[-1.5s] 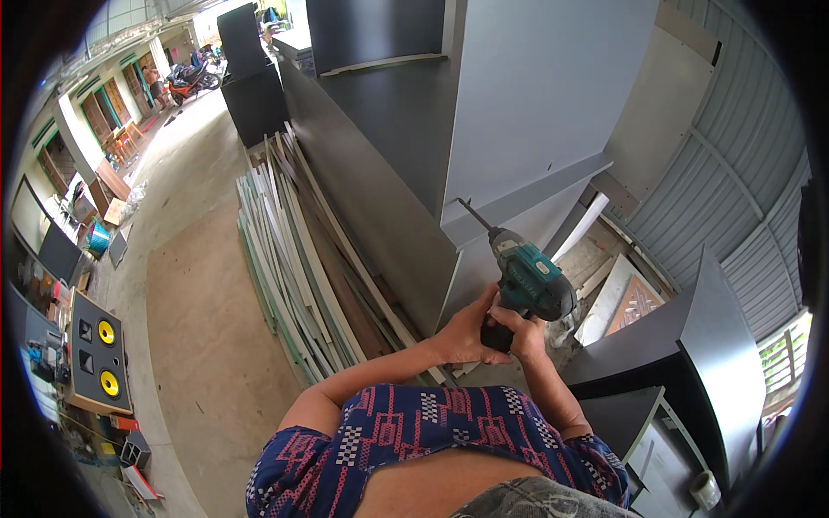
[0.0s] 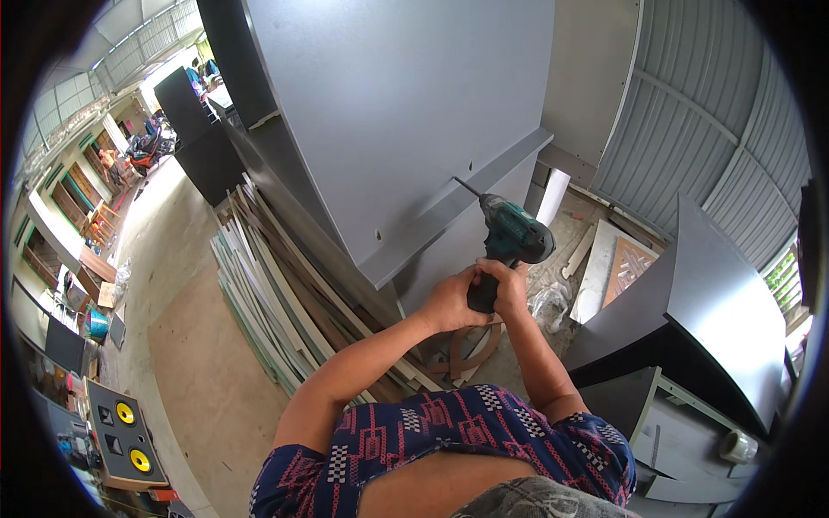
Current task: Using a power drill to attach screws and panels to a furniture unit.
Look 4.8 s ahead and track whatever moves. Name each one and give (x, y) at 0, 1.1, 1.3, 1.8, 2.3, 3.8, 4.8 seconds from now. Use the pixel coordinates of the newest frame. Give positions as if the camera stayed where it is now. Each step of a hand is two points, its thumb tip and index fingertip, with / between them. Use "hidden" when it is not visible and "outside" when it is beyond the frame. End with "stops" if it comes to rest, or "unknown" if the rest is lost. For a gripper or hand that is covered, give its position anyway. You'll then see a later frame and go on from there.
teal and black cordless drill: (509, 237) (528, 210) (526, 201) (531, 201) (526, 204) (458, 254) (376, 222)
left hand: (490, 320)/(481, 274) (496, 288)/(491, 241) (492, 272)/(490, 235) (493, 272)/(491, 234) (496, 278)/(493, 239) (483, 358)/(466, 292) (351, 326)/(395, 269)
right hand: (482, 260)/(488, 252) (502, 224)/(504, 227) (502, 212)/(503, 217) (503, 212)/(504, 216) (503, 218)/(504, 221) (434, 308)/(442, 275) (347, 283)/(406, 223)

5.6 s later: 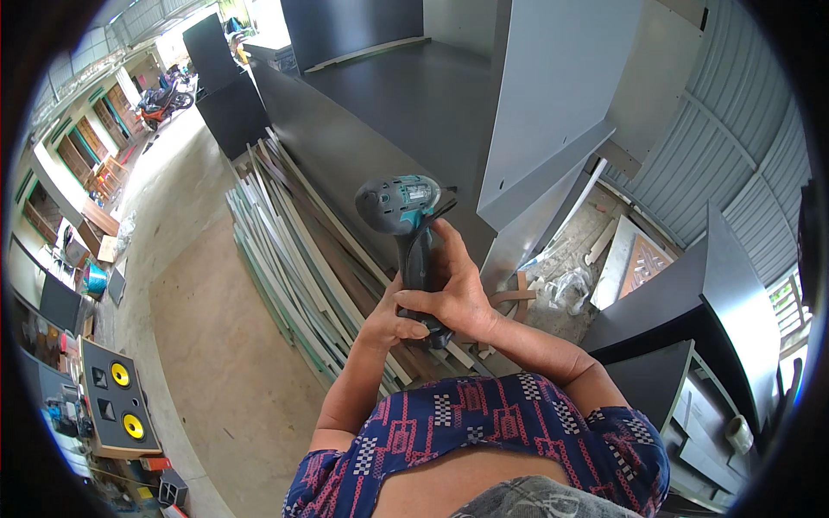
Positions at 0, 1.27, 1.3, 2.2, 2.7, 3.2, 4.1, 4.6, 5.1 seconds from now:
teal and black cordless drill: (405, 224) (381, 160) (382, 160) (351, 154) (348, 139) (425, 149) (548, 258) (562, 281) (456, 329)
left hand: (422, 331)/(433, 255) (383, 237)/(391, 189) (386, 236)/(393, 189) (362, 229)/(369, 182) (365, 195)/(364, 164) (461, 213)/(431, 169) (448, 482)/(414, 485) (449, 466)/(429, 470) (393, 486)/(385, 491)
right hand: (404, 293)/(437, 217) (373, 209)/(398, 153) (376, 210)/(400, 153) (350, 201)/(370, 145) (350, 175)/(362, 129) (435, 189)/(429, 146) (552, 292)/(544, 270) (565, 311)/(557, 289) (470, 357)/(472, 351)

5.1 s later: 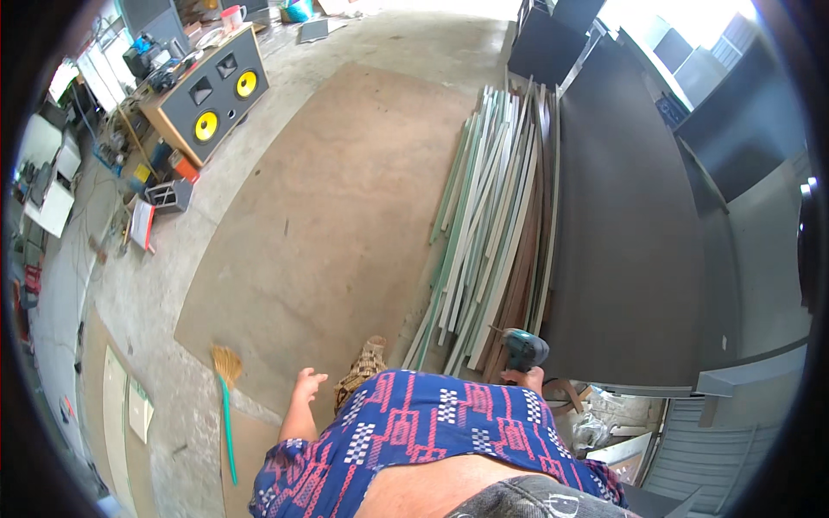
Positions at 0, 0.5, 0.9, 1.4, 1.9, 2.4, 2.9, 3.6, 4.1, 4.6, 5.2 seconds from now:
teal and black cordless drill: (523, 352) (497, 312) (464, 291) (479, 187) (485, 152) (536, 102) (521, 96) (495, 88) (533, 81) (655, 147) (705, 174)
left hand: (329, 377)/(314, 370) (326, 329)/(313, 317) (390, 308)/(389, 289) (472, 202)/(476, 208) (493, 170)/(497, 175) (542, 119)/(549, 115) (526, 107)/(535, 103) (492, 99)/(499, 102) (529, 104)/(538, 100) (618, 140)/(638, 144) (696, 177)/(686, 175)
right hand: (509, 375)/(514, 373) (477, 329)/(485, 325) (451, 315)/(458, 308) (464, 203)/(481, 191) (466, 177)/(502, 164) (524, 140)/(547, 123) (507, 120)/(524, 112) (471, 120)/(490, 105) (502, 101)/(524, 93) (609, 131)/(621, 138) (678, 151)/(686, 160)

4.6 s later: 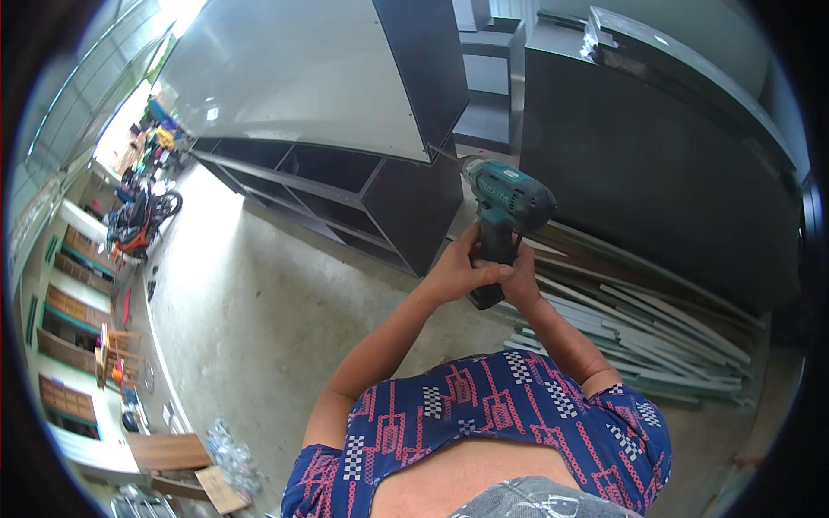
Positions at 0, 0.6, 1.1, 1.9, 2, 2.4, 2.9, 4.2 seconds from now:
teal and black cordless drill: (503, 210) (514, 125) (506, 120) (526, 133) (526, 132) (532, 139) (534, 149) (535, 140)
left hand: (507, 276)/(489, 225) (529, 151)/(514, 153) (517, 132)/(505, 140) (528, 146)/(513, 144) (529, 145)/(514, 142) (531, 152)/(518, 148) unknown
right hand: (478, 268)/(479, 245) (495, 163)/(498, 149) (486, 149)/(490, 140) (495, 153)/(501, 147) (494, 152)/(502, 146) (497, 155)/(506, 149) stops

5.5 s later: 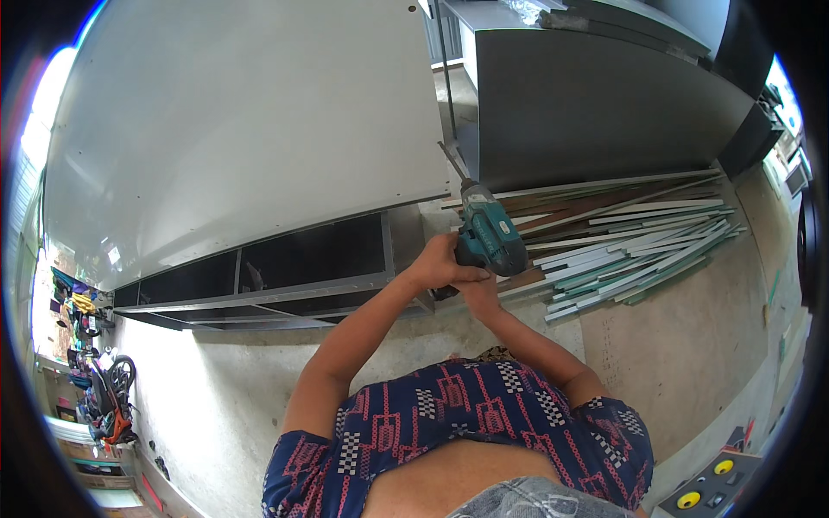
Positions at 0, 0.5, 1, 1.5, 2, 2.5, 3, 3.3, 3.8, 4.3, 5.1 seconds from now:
teal and black cordless drill: (486, 238) (484, 242) (483, 253) (484, 247) (464, 218) (466, 225) (446, 223) (454, 221) (595, 149) outside outside
left hand: (482, 275)/(472, 253) (480, 280)/(473, 258) (477, 297)/(471, 270) (466, 321)/(466, 255) (451, 302)/(454, 235) (453, 301)/(459, 238) (457, 324)/(475, 224) (484, 301)/(481, 219) (612, 324)/(598, 154) (743, 286)/(677, 75) (761, 298)/(712, 107)
right hand: (445, 276)/(452, 260) (443, 282)/(450, 264) (442, 295)/(450, 271) (430, 295)/(434, 275) (413, 275)/(422, 248) (416, 280)/(426, 250) (427, 278)/(431, 248) (436, 275)/(433, 254) (500, 254)/(514, 189) (536, 224)/(558, 112) (555, 207)/(569, 112)

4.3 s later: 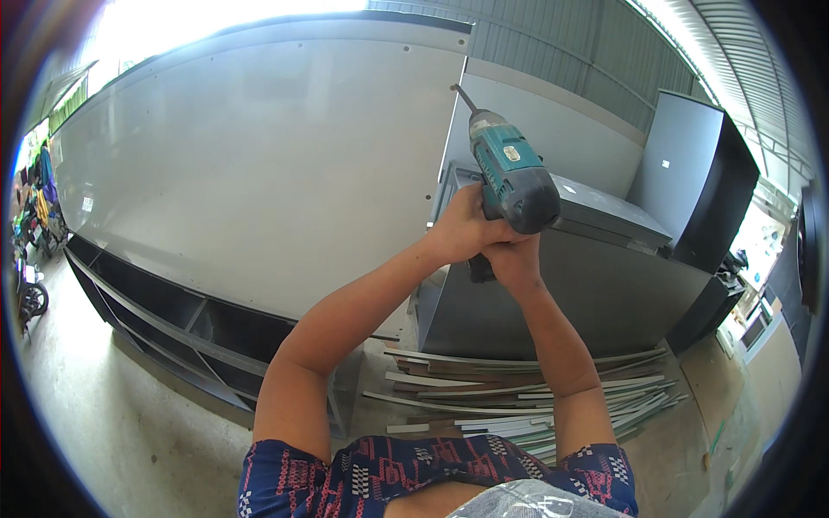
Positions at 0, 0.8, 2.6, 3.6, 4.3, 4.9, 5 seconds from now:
teal and black cordless drill: (509, 177) (512, 177) (527, 127) (650, 168) stops
left hand: (524, 232)/(517, 201) (529, 231)/(524, 206) (549, 179)/(539, 164) (657, 196)/(646, 189) stops
right hand: (471, 235)/(482, 207) (478, 238)/(486, 210) (489, 190)/(491, 170) (627, 193)/(626, 182) stops

